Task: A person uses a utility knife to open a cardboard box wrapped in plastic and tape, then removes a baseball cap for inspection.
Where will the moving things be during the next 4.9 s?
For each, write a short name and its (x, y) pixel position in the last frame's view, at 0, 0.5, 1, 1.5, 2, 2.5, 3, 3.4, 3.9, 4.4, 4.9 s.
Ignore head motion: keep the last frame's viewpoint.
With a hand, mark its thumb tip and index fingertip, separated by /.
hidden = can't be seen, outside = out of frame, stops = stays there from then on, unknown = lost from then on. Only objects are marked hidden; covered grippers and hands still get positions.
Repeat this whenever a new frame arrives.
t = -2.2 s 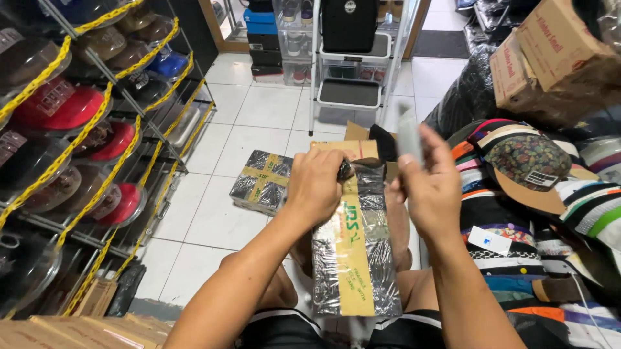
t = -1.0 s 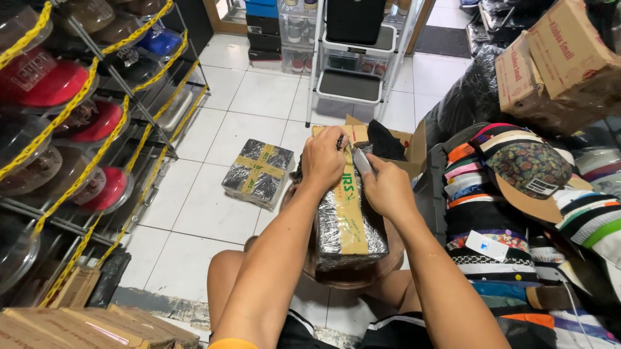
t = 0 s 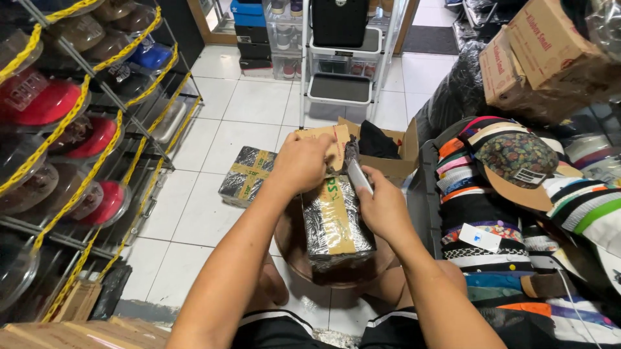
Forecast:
silver utility knife: (359, 177) (360, 180) (369, 181) (351, 155) (351, 165) (379, 195) (366, 191) (398, 165) (359, 137) (379, 183) (363, 238)
cardboard box with red and white labels: (335, 197) (334, 199) (331, 199) (324, 162) (327, 161) (339, 160) (337, 162) (338, 161) (324, 155) (302, 154) (321, 155)
black plastic wrap with yellow tape: (337, 215) (338, 221) (337, 221) (330, 190) (330, 189) (339, 190) (336, 191) (343, 192) (337, 194) (331, 196) (319, 218)
left hand: (325, 156)/(331, 143) (338, 181)/(334, 181) (333, 179)/(327, 180) (332, 150)/(328, 152) (331, 145)/(328, 151) (333, 135)/(327, 151) (318, 130)/(315, 151) (343, 146)/(330, 152) (339, 214)/(330, 183) (321, 211)/(322, 205) (325, 239)/(336, 194)
right hand: (358, 190)/(360, 168) (362, 192)/(363, 171) (372, 193)/(377, 173) (352, 163)/(353, 142) (355, 175)/(352, 154) (380, 208)/(378, 187) (371, 201)/(367, 181) (379, 182)/(391, 179) (343, 163)/(362, 156) (364, 201)/(370, 193) (361, 250)/(367, 247)

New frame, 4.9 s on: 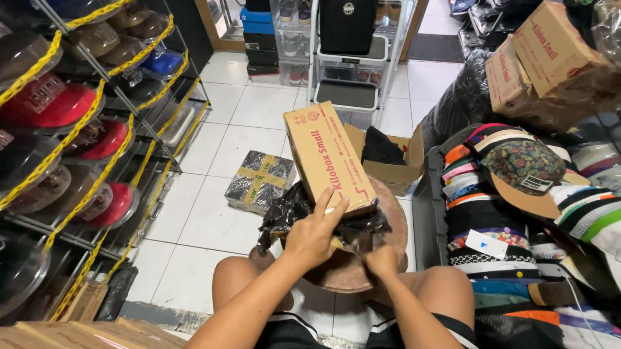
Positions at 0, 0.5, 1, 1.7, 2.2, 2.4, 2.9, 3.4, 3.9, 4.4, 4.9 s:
silver utility knife: (369, 244) (394, 232) (371, 254) stops
cardboard box with red and white labels: (329, 161) (316, 161) (337, 159) (379, 140) (329, 190) (320, 201) (320, 202) (320, 202) (324, 211) (314, 197) (314, 197)
black plastic wrap with yellow tape: (325, 223) (334, 219) (308, 214) (276, 214) (190, 209) (181, 193) (195, 148) (311, 183) (388, 110) (332, 183) (344, 192)
left hand: (332, 244)/(344, 200) (335, 237)/(327, 198) (331, 230)/(353, 204) (256, 224)/(268, 210) (161, 197)/(152, 188) (153, 194)/(145, 180) (175, 170)/(171, 156) (333, 231)/(344, 228) (315, 201)/(315, 153) (308, 260)/(306, 217) (318, 237)/(312, 233)
right hand: (367, 256)/(373, 253) (387, 234)/(405, 229) (357, 171)/(368, 153) (432, 165)/(427, 145) (368, 200)/(363, 183) (356, 212)/(360, 207) (391, 206)/(391, 199) (354, 176)/(346, 176) (420, 152)/(415, 134) (316, 223)/(318, 229) (368, 219)/(392, 210)

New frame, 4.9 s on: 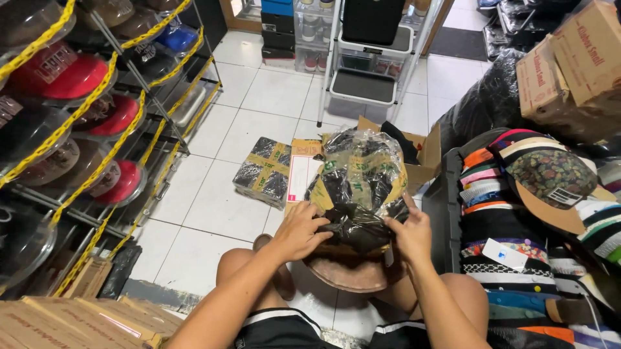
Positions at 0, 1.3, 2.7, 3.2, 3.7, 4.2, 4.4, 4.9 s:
black plastic wrap with yellow tape: (362, 189) (360, 174) (356, 181) (357, 186) (362, 184) (356, 177) (354, 180) (335, 182)
left hand: (332, 234)/(325, 229) (336, 204)/(331, 219) (354, 233)/(351, 208) (361, 208)/(344, 201) (365, 227)/(343, 218) (353, 201)/(345, 199) (345, 195)/(344, 202) (331, 184)/(325, 180)
right hand: (384, 220)/(409, 211) (343, 231)/(344, 210) (351, 222)/(356, 219) (363, 202)/(381, 197) (379, 201)/(386, 199) (355, 205)/(363, 192) (341, 222)/(363, 192) (335, 223)/(348, 208)

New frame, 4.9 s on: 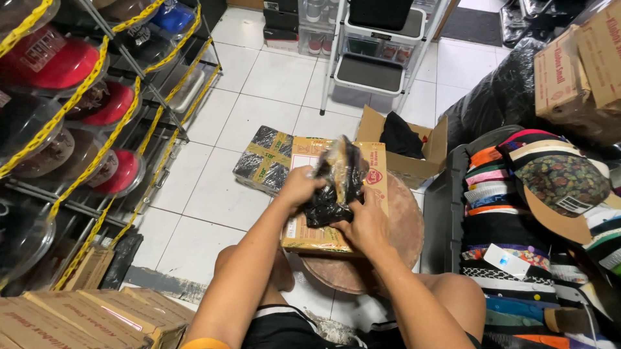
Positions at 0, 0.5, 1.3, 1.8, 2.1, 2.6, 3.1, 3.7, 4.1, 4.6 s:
black plastic wrap with yellow tape: (336, 184) (343, 196) (332, 214) (326, 196) (334, 188) (323, 192) (333, 200) (312, 193) (323, 191) (327, 198)
left hand: (332, 186)/(325, 181) (345, 241)/(334, 215) (322, 259)/(339, 229) (323, 233)/(315, 200) (332, 203)/(330, 185) (315, 202)/(318, 192) (328, 199)/(326, 195) (302, 184)/(313, 181) (320, 225)/(318, 188) (309, 185)/(311, 186)
right hand: (335, 226)/(348, 210) (344, 215)/(348, 209) (347, 215)/(346, 188) (330, 226)/(337, 204) (344, 208)/(358, 193) (348, 226)/(358, 187) (340, 224)/(355, 180) (314, 241)/(323, 232) (348, 214)/(352, 216) (341, 215)/(348, 211)

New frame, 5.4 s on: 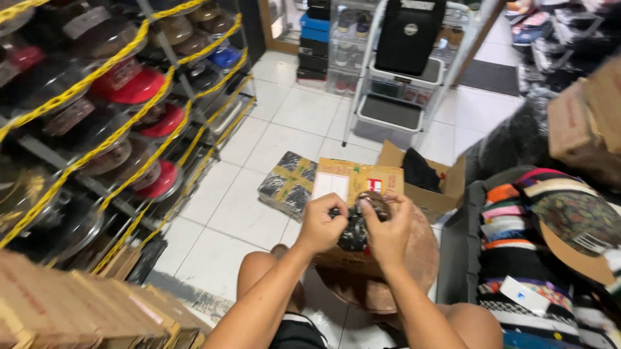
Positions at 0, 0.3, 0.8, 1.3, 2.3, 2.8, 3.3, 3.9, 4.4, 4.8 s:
silver utility knife: (401, 282) (401, 282) (401, 282) (401, 282) (401, 282) (401, 282) (401, 282) (402, 250) (430, 257) (424, 213)
cardboard box with red and white labels: (356, 208) (356, 208) (356, 208) (356, 208) (356, 208) (356, 208) (356, 208) (357, 213) (352, 208) (344, 223)
black plastic wrap with yellow tape: (357, 223) (342, 211) (318, 197) (216, 204) outside outside hidden hidden hidden hidden
left hand: (343, 217)/(346, 218) (320, 191)/(324, 196) (305, 241)/(287, 178) (107, 293)/(117, 284) outside outside (67, 277)/(43, 219) (369, 215)/(358, 183) (362, 189)/(340, 159) (330, 210)/(298, 194)
right hand: (360, 204)/(384, 197) (313, 234)/(327, 195) (300, 181)/(289, 171) (134, 255)/(119, 196) outside (200, 189)/(192, 180) (396, 182)/(396, 180) (399, 278)/(405, 247) (415, 254)/(418, 255) (399, 214)/(407, 209)

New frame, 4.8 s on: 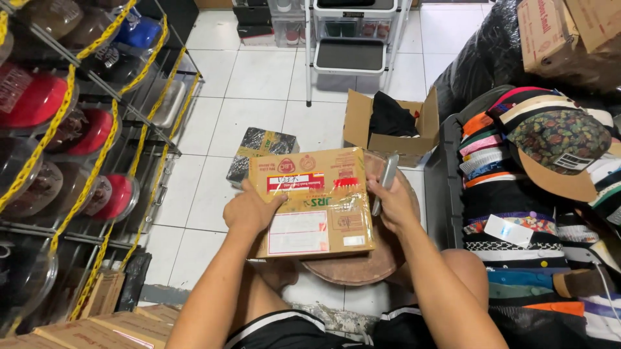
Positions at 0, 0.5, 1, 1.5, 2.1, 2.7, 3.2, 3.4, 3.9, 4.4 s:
silver utility knife: (386, 179) (374, 163) (372, 158) (370, 159) (369, 167) (372, 195) (383, 249) (407, 225) (380, 184) (378, 182)
cardboard box with red and white labels: (310, 204) (307, 203) (307, 203) (307, 204) (306, 205) (305, 205) (304, 204) (314, 211) (333, 242) (332, 246)
left hand: (289, 196)/(252, 185) (352, 184)/(336, 155) (351, 183)/(336, 154) (351, 183)/(336, 154) (352, 182)/(336, 154) (349, 180)/(336, 155) (349, 177)/(335, 152) (348, 173)/(325, 161) (345, 193)/(355, 164) (352, 187)/(345, 182)
right hand: (363, 182)/(372, 173) (373, 171)/(373, 159) (371, 170)/(370, 156) (372, 169)/(372, 156) (368, 173)/(364, 160) (375, 201)/(374, 187) (390, 254)/(382, 239) (405, 233)/(412, 214) (371, 198)/(387, 169) (369, 196)/(383, 169)

